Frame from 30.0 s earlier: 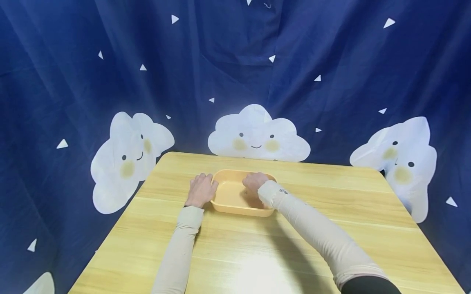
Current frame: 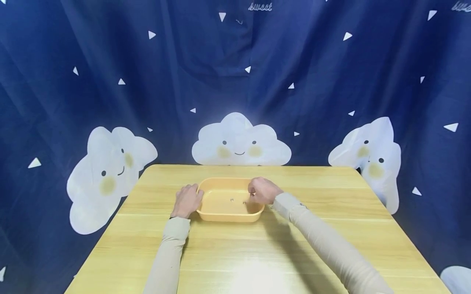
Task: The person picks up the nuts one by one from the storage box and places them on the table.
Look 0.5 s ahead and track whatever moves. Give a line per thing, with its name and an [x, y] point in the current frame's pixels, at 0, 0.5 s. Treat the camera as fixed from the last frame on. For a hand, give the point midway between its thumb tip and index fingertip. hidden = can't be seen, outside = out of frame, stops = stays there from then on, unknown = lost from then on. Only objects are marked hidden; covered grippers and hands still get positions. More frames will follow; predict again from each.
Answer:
small silver hex nut: [253, 194] [269, 192]
right hand: [254, 196] [269, 194]

